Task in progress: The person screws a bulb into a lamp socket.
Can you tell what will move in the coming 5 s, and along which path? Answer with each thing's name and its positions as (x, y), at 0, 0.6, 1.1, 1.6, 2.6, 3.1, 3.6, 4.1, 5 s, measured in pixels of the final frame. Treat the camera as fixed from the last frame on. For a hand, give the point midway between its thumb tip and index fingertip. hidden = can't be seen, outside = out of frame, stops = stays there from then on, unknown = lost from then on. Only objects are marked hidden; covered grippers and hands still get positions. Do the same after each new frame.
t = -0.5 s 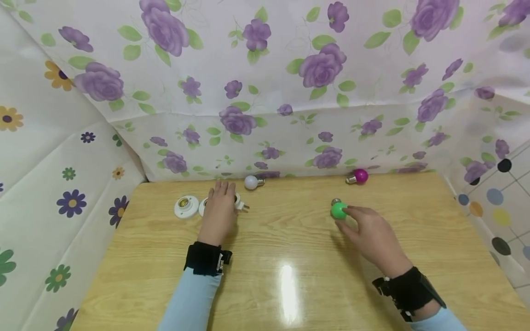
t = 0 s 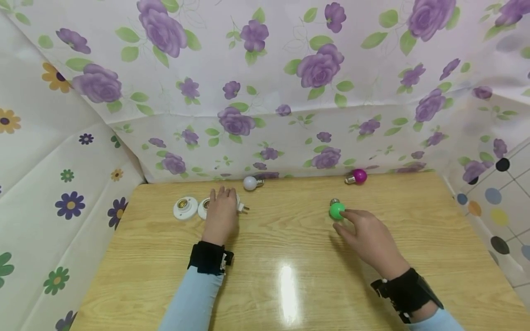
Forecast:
green light bulb: (337, 211) (345, 208) (349, 206) (347, 208) (338, 208) (342, 207) (342, 199) (334, 190) (318, 188)
white plug-in lamp socket: (239, 205) (243, 209) (252, 211) (259, 212) (264, 212) (265, 211) (266, 208) (272, 205) (285, 204)
left hand: (230, 198) (242, 211) (254, 211) (262, 211) (265, 212) (266, 212) (267, 210) (271, 207) (284, 206)
right hand: (332, 219) (333, 217) (336, 212) (345, 194) (331, 202) (335, 209) (336, 196) (322, 189) (308, 189)

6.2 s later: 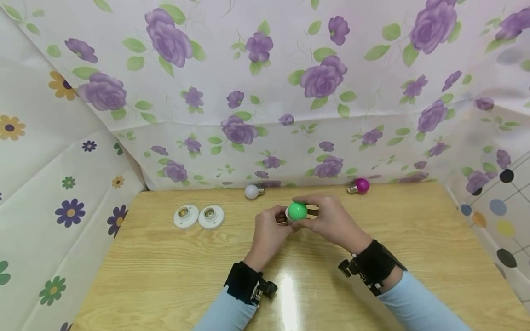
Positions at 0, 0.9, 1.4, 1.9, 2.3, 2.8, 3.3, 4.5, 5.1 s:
right hand: (290, 212) (290, 208) (292, 208) (292, 207) (292, 207) (293, 202) (290, 206) (292, 205) (293, 200)

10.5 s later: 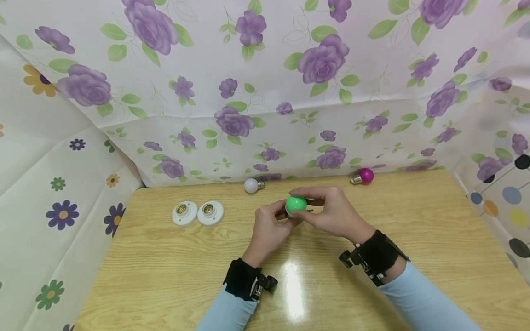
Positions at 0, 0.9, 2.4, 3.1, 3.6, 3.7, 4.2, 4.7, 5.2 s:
right hand: (289, 204) (291, 199) (290, 201) (290, 205) (290, 201) (289, 201) (294, 191) (290, 200) (291, 200)

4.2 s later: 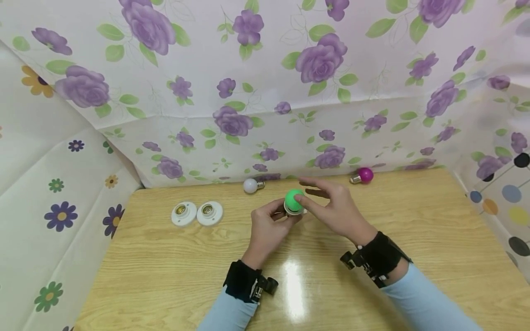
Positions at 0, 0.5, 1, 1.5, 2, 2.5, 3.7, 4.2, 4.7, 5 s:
right hand: (294, 190) (289, 200) (290, 199) (292, 194) (291, 200) stops

